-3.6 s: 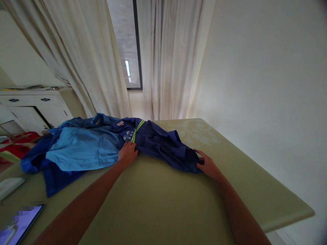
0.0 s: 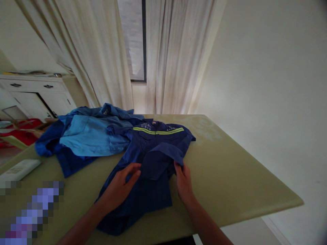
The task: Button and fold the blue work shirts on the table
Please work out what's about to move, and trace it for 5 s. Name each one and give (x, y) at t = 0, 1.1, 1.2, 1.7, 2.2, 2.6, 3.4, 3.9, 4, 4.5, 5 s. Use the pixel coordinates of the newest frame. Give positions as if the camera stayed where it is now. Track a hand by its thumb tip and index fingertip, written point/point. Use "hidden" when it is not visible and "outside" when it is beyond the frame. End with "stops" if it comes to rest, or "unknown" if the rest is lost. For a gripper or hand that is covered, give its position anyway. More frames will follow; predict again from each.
navy work shirt with yellow stripe: (151, 167) (173, 181) (171, 180) (170, 178) (170, 173) (164, 167) (163, 159) (165, 167) (165, 170) (160, 167) (158, 161)
left hand: (140, 176)/(143, 167) (140, 242)/(147, 213) (137, 242)/(147, 222) (129, 203)/(133, 195) (123, 135)/(119, 135) (104, 138)/(102, 136) (152, 119)/(150, 118) (126, 141)/(119, 140) (124, 138)/(117, 140) (140, 141)/(139, 136) (144, 141)/(145, 136)
right hand: (176, 160)/(172, 156) (252, 221)/(243, 203) (253, 223)/(244, 206) (268, 220)/(256, 202) (204, 145)/(204, 142) (189, 140)/(190, 137) (197, 141)/(195, 136) (195, 138)/(194, 135) (178, 145)/(177, 142) (152, 149)/(156, 140) (159, 139)/(158, 136)

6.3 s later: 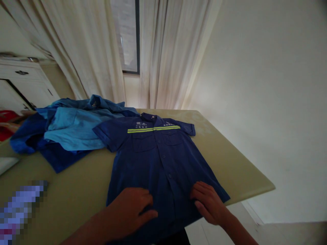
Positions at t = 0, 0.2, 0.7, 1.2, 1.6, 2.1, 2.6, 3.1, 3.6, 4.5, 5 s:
left hand: (157, 197)/(152, 198) (159, 156)/(157, 151) (157, 163)/(157, 157) (155, 134)/(155, 135) (153, 132)/(154, 134) (153, 131)/(154, 132) (155, 134)/(156, 129) (156, 139)/(155, 142) (157, 136)/(157, 139) (158, 144)/(154, 148) (158, 142)/(155, 148)
right hand: (194, 197)/(192, 200) (171, 161)/(172, 162) (155, 138)/(157, 137) (157, 138)/(156, 137) (156, 136)/(156, 138) (157, 134)/(157, 137) (157, 133)/(157, 133) (157, 143)/(157, 145) (159, 142)/(161, 144) (161, 153)/(160, 153) (160, 153)/(160, 154)

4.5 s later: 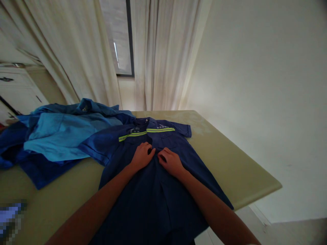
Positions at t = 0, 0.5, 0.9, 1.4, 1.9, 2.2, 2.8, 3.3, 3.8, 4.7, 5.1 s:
left hand: (155, 147)/(151, 152) (156, 146)/(153, 152) (159, 148)/(156, 154) (166, 154)/(161, 161) (170, 164)/(165, 171) (170, 165)/(165, 170) (169, 162)/(162, 171) (169, 164)/(162, 171) (168, 164)/(162, 169) (169, 166)/(162, 171) (168, 167)/(162, 173)
right hand: (160, 157)/(158, 157) (159, 157)/(158, 158) (159, 156)/(163, 156) (170, 145)/(169, 146) (166, 181)/(168, 178) (166, 186)/(163, 182) (166, 182)/(163, 180) (166, 180)/(164, 180) (166, 179)/(165, 179) stops

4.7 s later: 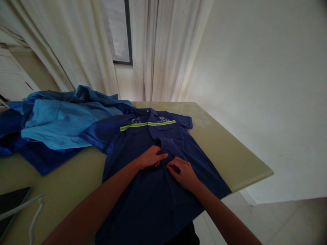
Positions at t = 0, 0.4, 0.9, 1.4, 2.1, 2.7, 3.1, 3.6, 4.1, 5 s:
navy work shirt with yellow stripe: (159, 162) (160, 162) (159, 163) (158, 166) (153, 167) (163, 172) (166, 175) (161, 169) (158, 164) (159, 159)
left hand: (171, 155)/(164, 160) (170, 156)/(164, 161) (170, 156)/(165, 161) (170, 170)/(173, 166) (168, 210)/(174, 200) (153, 194)/(152, 172) (163, 244)/(163, 198) (119, 135)/(120, 132) (127, 130)/(128, 129) (143, 124)/(146, 124)
right hand: (168, 167)/(167, 168) (169, 165)/(168, 167) (167, 165)/(169, 167) (181, 153)/(181, 157) (197, 177)/(191, 176) (189, 204)/(183, 198) (177, 176)/(173, 159) (159, 140)/(161, 131) (162, 140)/(163, 133) (164, 142)/(163, 135)

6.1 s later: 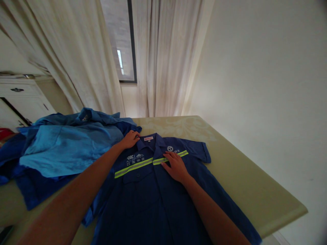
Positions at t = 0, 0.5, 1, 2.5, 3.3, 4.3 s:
navy work shirt with yellow stripe: (161, 189) (160, 187) (159, 188) (154, 180) (149, 178) (156, 177)
left hand: (139, 139)/(141, 137) (144, 139)/(143, 138) (143, 140)/(142, 139) (108, 159)/(104, 161) (123, 147)/(124, 139) (152, 158)/(153, 156)
right hand: (163, 162)/(162, 155) (159, 162)/(160, 149) (158, 163)/(158, 152) (154, 146)/(158, 139) (152, 143)/(156, 137) (161, 153)/(159, 154)

